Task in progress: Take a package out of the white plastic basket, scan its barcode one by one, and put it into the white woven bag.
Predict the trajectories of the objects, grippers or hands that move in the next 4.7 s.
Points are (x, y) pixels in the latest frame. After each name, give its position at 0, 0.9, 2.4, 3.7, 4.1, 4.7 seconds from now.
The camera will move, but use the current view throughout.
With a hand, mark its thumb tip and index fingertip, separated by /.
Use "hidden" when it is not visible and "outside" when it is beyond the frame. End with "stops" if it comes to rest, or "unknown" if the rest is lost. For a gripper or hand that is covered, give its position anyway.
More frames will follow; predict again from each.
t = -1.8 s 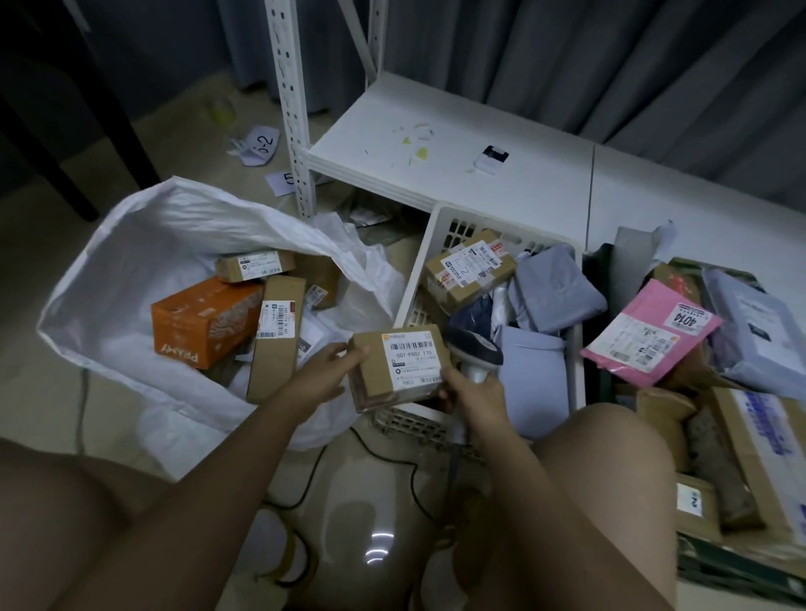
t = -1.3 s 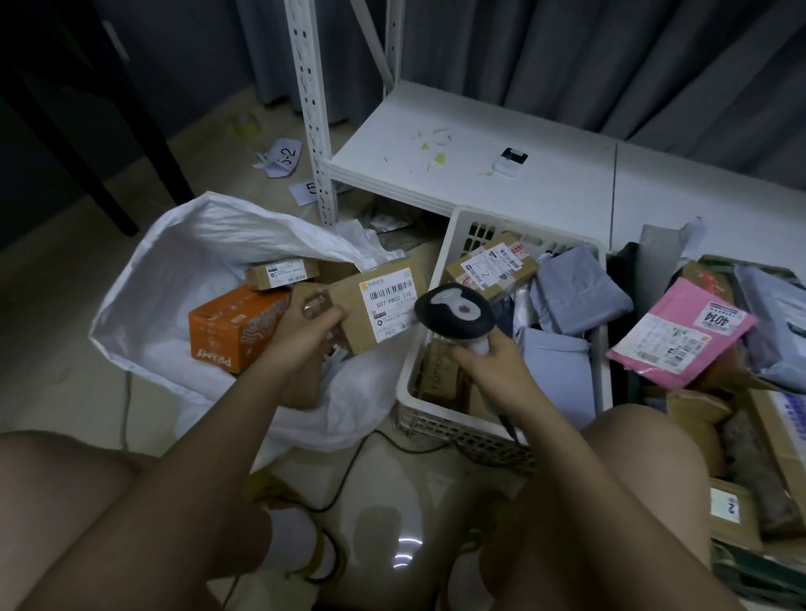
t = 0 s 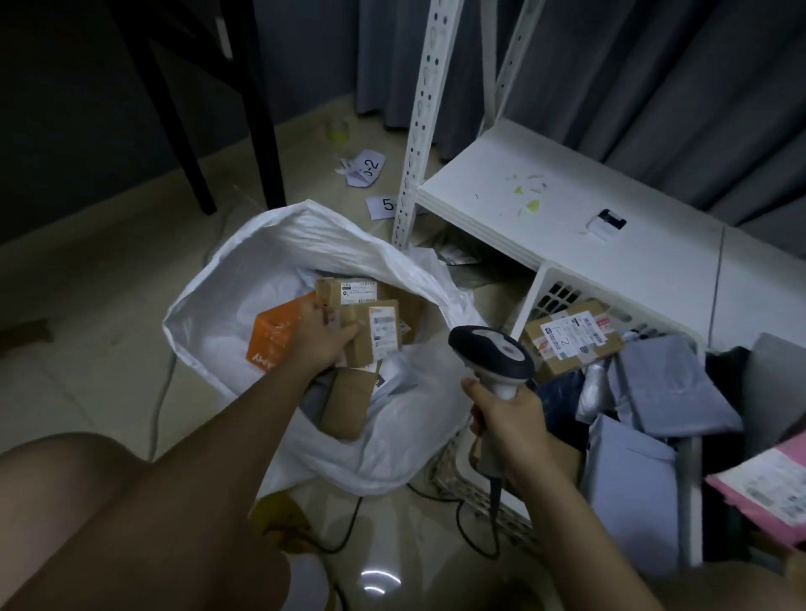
handheld barcode scanner: (492, 359) (489, 302) (732, 363) (607, 356) (591, 358) (458, 265)
small cardboard box with white label: (368, 333) (332, 263) hidden hidden hidden hidden
cardboard box with red-printed tape: (573, 338) (573, 338) (619, 322) (437, 292) (426, 293) (322, 332)
left hand: (361, 324)/(337, 304) (357, 286)/(351, 269) (624, 369)/(576, 309) (426, 304)/(396, 245) (412, 302)/(382, 247) (319, 329)/(295, 294)
right hand: (465, 382)/(474, 391) (462, 318)/(467, 324) (690, 358)/(691, 368) (538, 385)/(568, 427) (529, 394)/(559, 432) (413, 298)/(450, 283)

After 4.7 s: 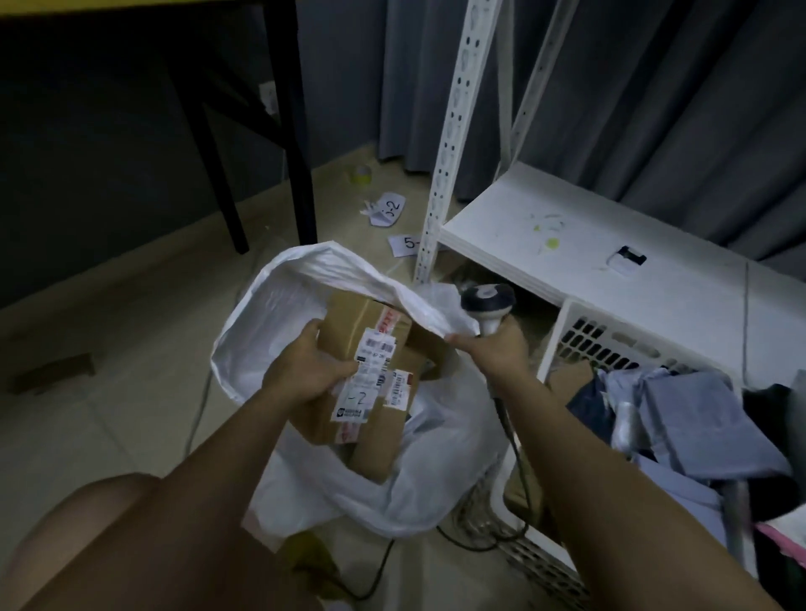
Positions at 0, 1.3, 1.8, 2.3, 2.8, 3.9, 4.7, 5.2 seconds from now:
handheld barcode scanner: (487, 304) (492, 203) (486, 259) (516, 337) outside (799, 421) (687, 324) (652, 323)
white woven bag: (359, 391) (341, 379) stops
cardboard box with red-printed tape: (355, 368) (386, 292) (340, 294) stops
grey poly mailer: (686, 501) (686, 501) (686, 501) (686, 501) (686, 501) (663, 394) (529, 390) (508, 411)
left hand: (357, 365)/(333, 331) (397, 308)/(408, 278) (385, 311)/(398, 303) (426, 332)/(431, 333) (640, 440)/(635, 432) (670, 417)/(699, 387) (495, 359)/(470, 312) (505, 355)/(512, 306)
right hand: (445, 336)/(479, 321) (457, 225)/(471, 217) (452, 276)/(462, 275) (475, 346)/(485, 347) (734, 455)/(757, 466) (759, 400)/(744, 404) (627, 370)/(633, 334) (585, 361)/(603, 337)

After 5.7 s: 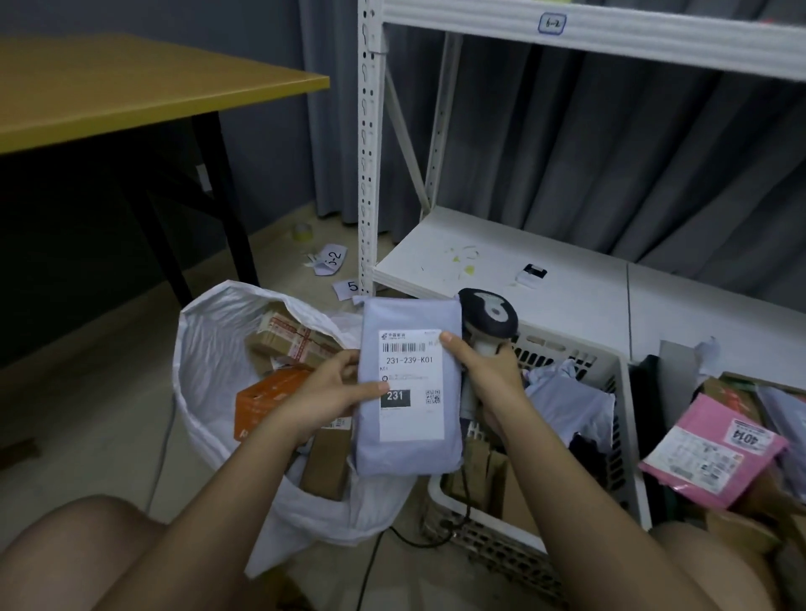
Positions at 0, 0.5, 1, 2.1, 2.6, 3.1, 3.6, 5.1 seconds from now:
handheld barcode scanner: (487, 316) (446, 358) (442, 364) (402, 263) (413, 288) (575, 346) (628, 382) (475, 328)
grey poly mailer: (409, 384) (376, 346) (370, 350) (322, 336) (360, 360) (375, 376) stops
grey poly mailer: (569, 406) (569, 406) (569, 406) (569, 406) (569, 406) (569, 406) (558, 400) (385, 369)
left hand: (388, 390)/(378, 359) (367, 351)/(349, 327) (359, 355)/(341, 330) (316, 330)/(302, 319) (340, 359)/(348, 354) (472, 357)/(483, 354) (577, 444)/(546, 411) (361, 385)/(356, 358)
right hand: (444, 331)/(464, 325) (416, 389)/(433, 400) (415, 390)/(428, 406) (387, 293)/(393, 287) (391, 308)/(399, 308) (543, 359)/(546, 365) (606, 397)/(611, 399) (419, 345)/(432, 344)

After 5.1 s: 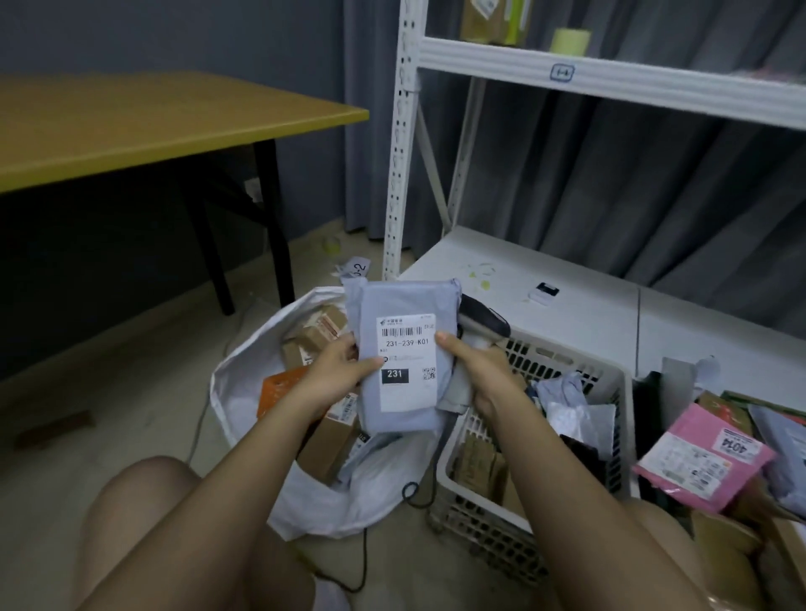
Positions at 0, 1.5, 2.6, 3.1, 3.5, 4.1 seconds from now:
handheld barcode scanner: (481, 322) (438, 340) (443, 329) (408, 349) (432, 264) (443, 310)
white woven bag: (327, 422) (330, 423) (315, 434) (333, 426) (344, 381) (343, 404)
grey poly mailer: (403, 355) (320, 372) (375, 392) stops
left hand: (383, 362)/(380, 342) (312, 370)/(304, 372) (351, 367)/(356, 365) (242, 406)/(215, 415) (252, 287)/(256, 291) (255, 333)/(231, 321)
right hand: (433, 333)/(445, 337) (414, 362)/(427, 361) (420, 347)/(427, 349) (386, 366)/(403, 366) (409, 291)/(415, 288) (423, 332)/(434, 333)

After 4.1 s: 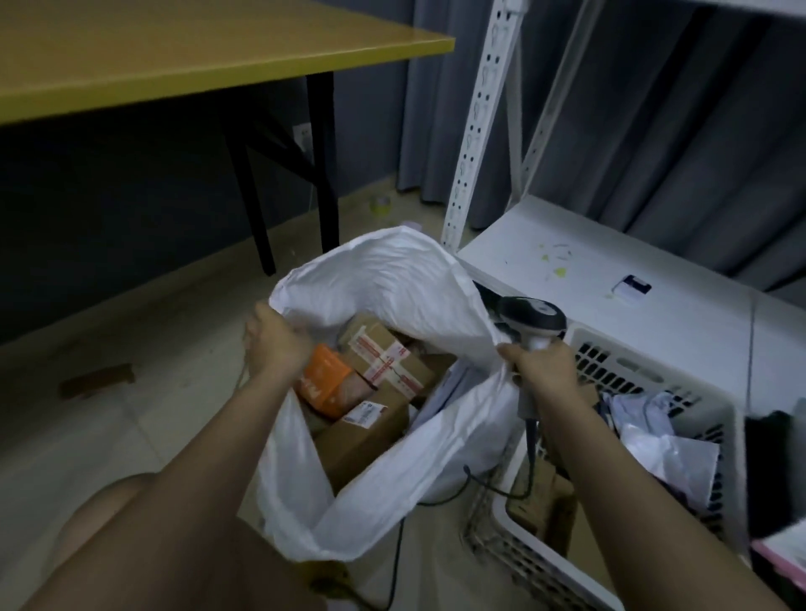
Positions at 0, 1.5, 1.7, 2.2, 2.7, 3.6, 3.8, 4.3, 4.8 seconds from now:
handheld barcode scanner: (531, 319) outside (782, 473) (755, 462) (744, 461) (581, 414) (579, 411) (574, 394) (782, 466)
white woven bag: (384, 391) (344, 387) stops
cardboard box with blue-marked label: (589, 548) (589, 548) (589, 548) (578, 532) (622, 419) (435, 336) (433, 333) (354, 340) (374, 386)
left hand: (297, 324)/(270, 305) (630, 483)/(630, 468) (615, 513)/(596, 496) (633, 577)/(575, 481) (642, 445)/(586, 388) (448, 370)/(406, 301) (443, 366)/(401, 297) (374, 367)/(340, 329) (572, 412)/(580, 395)
right hand: (501, 343)/(517, 346) (759, 498)/(772, 501) (738, 487)/(750, 488) (714, 479)/(732, 484) (715, 454)/(681, 452) (531, 436)/(565, 467) (530, 438)/(564, 462) (535, 411)/(545, 430) (721, 467)/(734, 487)

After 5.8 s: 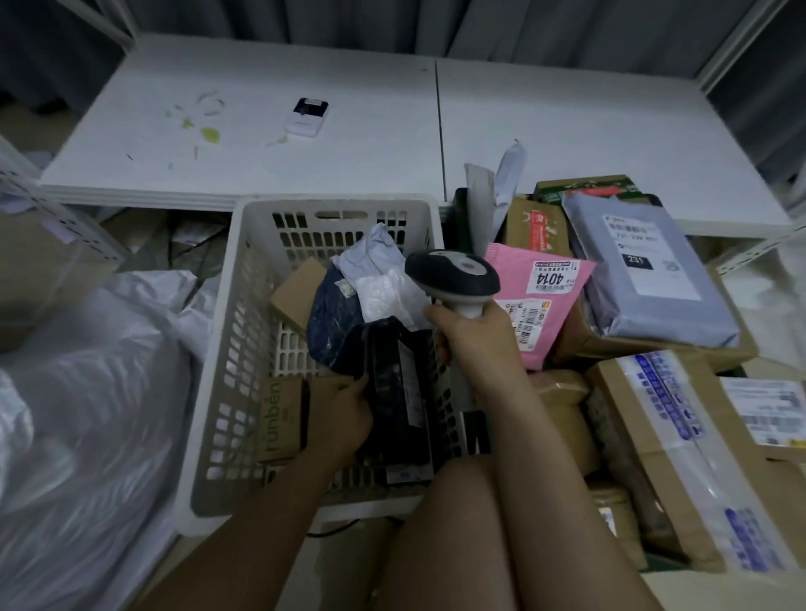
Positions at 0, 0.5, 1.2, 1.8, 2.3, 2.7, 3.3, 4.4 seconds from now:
handheld barcode scanner: (452, 277) (426, 277) outside (187, 468) (212, 420) (230, 412) outside hidden
black wrapped package: (395, 391) (324, 349) hidden outside (47, 604) (44, 604) hidden hidden
left hand: (376, 394)/(363, 366) (322, 381)/(282, 341) outside outside/(93, 461) (37, 503)/outside (29, 592)/outside outside unknown
right hand: (427, 311)/(438, 314) (397, 309)/(407, 304) outside (158, 559)/(177, 471) (186, 472)/(198, 431) (200, 461)/(215, 433) outside/(15, 415) unknown

